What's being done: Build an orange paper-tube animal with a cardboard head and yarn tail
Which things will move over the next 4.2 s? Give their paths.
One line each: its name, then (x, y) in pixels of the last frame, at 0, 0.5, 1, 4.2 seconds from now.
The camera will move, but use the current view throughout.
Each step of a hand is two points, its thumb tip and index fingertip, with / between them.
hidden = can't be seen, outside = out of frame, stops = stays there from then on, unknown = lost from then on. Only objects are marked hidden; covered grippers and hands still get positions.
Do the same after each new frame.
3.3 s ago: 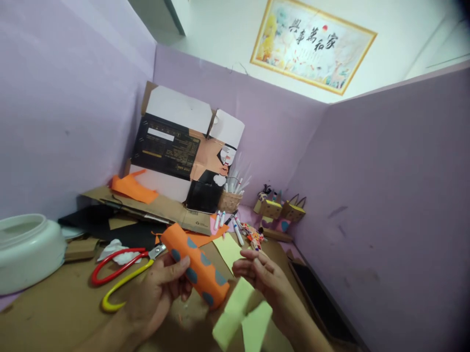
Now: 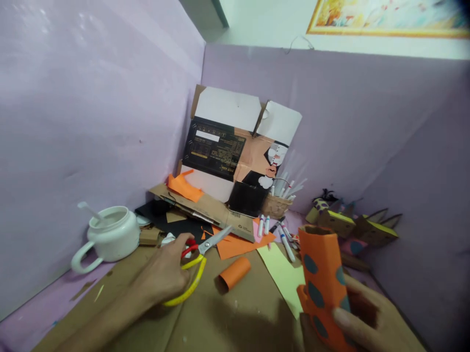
orange blue-spotted tube animal with cardboard head: (326, 276) (304, 262) (307, 259) (292, 247)
short orange paper tube: (234, 273) (234, 273) (234, 273) (242, 266)
scissors with red and yellow handles: (195, 256) (219, 249) (229, 225) (185, 251)
left hand: (185, 267)/(193, 244) (227, 251)/(228, 237) (245, 232)/(244, 218) (245, 271)/(236, 256)

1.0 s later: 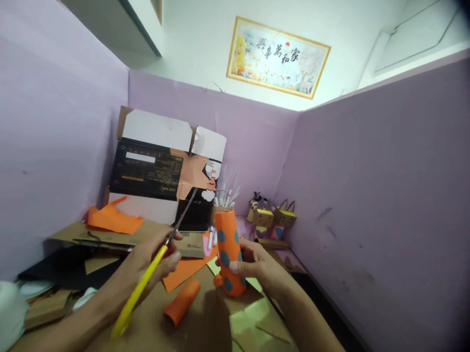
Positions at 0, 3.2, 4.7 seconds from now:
short orange paper tube: (182, 302) (191, 291) (177, 300)
scissors with red and yellow handles: (160, 252) (116, 306) (116, 306)
left hand: (181, 253)/(182, 239) (193, 295)/(184, 283) (181, 314)/(176, 310)
right hand: (230, 268)/(221, 253) (257, 275)/(256, 256) unknown

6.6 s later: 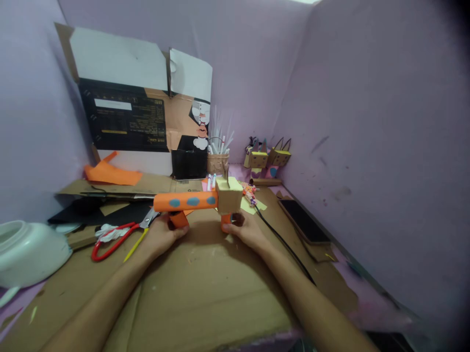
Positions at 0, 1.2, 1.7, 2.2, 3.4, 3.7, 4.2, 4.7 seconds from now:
orange blue-spotted tube animal with cardboard head: (200, 201) (189, 197) stops
short orange paper tube: (178, 221) (191, 228) (195, 228) (204, 237) (186, 222) stops
colorful patterned hot glue gun: hidden hidden (232, 193) (225, 205) (225, 222) (225, 223) stops
left hand: (188, 227)/(182, 222) (199, 237)/(199, 229) (205, 240)/(204, 227) (213, 245)/(213, 229) (188, 225)/(192, 217) stops

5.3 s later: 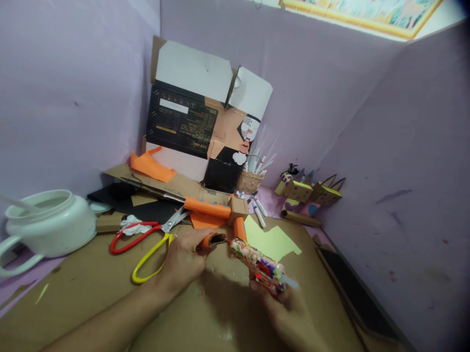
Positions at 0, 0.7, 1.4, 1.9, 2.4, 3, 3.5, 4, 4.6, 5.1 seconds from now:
colorful patterned hot glue gun: (258, 263) (255, 267) (251, 272) (250, 273) (261, 263) (260, 264) (257, 267) stops
right hand: (250, 279)/(246, 270) (249, 282)/(245, 268) (247, 287)/(243, 270) (247, 292)/(245, 276) (252, 280)/(249, 280) (252, 282)/(247, 277) (251, 284)/(246, 274) (250, 286)/(247, 274) (249, 289)/(246, 272) (250, 284)/(245, 272)

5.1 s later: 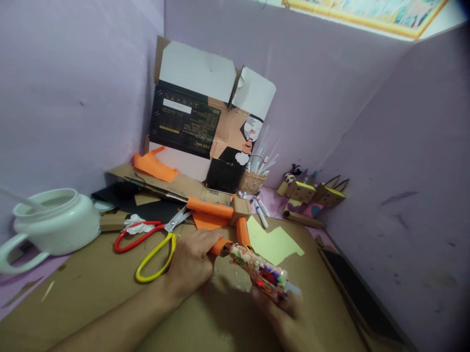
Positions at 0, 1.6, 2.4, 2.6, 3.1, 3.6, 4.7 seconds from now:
orange blue-spotted tube animal with cardboard head: (220, 210) (220, 210) (217, 211) (217, 212) (215, 219) (247, 214) (237, 231)
short orange paper tube: (219, 247) (200, 220) (194, 222) (195, 226) (197, 232) (209, 240) (210, 239)
colorful patterned hot glue gun: (259, 269) (287, 224) (290, 226) (290, 226) (290, 226) (290, 226) hidden
left hand: (213, 246)/(227, 239) (211, 224)/(206, 212) (205, 220)/(205, 211) (209, 226)/(207, 219) (212, 233)/(208, 224) (217, 249)/(218, 233) (213, 250)/(218, 232)
right hand: (254, 284)/(248, 272) (282, 230)/(283, 232) (236, 204)/(244, 208) (233, 207)/(238, 215) (230, 217)/(232, 214) (275, 223)/(272, 219) (286, 240)/(283, 225)

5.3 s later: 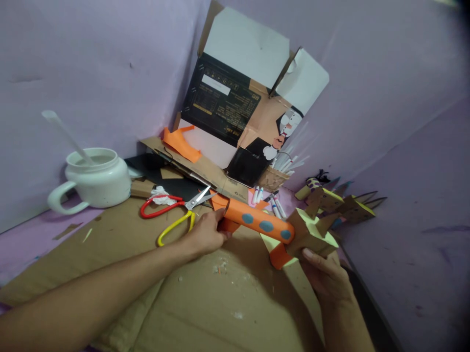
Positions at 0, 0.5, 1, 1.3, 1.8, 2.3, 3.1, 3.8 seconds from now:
orange blue-spotted tube animal with cardboard head: (268, 225) (282, 225) (292, 227) (295, 229) (296, 229) (302, 231) (296, 230) (289, 226)
left hand: (228, 235)/(234, 219) (231, 235)/(236, 207) (233, 231)/(234, 214) (235, 229)/(234, 216) (221, 226)/(233, 202) (242, 210)/(242, 199) (209, 219)/(229, 214) (206, 219)/(223, 220)
right hand: (304, 248)/(302, 235) (303, 251)/(302, 222) (303, 252)/(305, 229) (302, 254)/(303, 230) (297, 254)/(298, 224) (294, 256)/(297, 228) (298, 255)/(298, 224) (297, 258)/(299, 233)

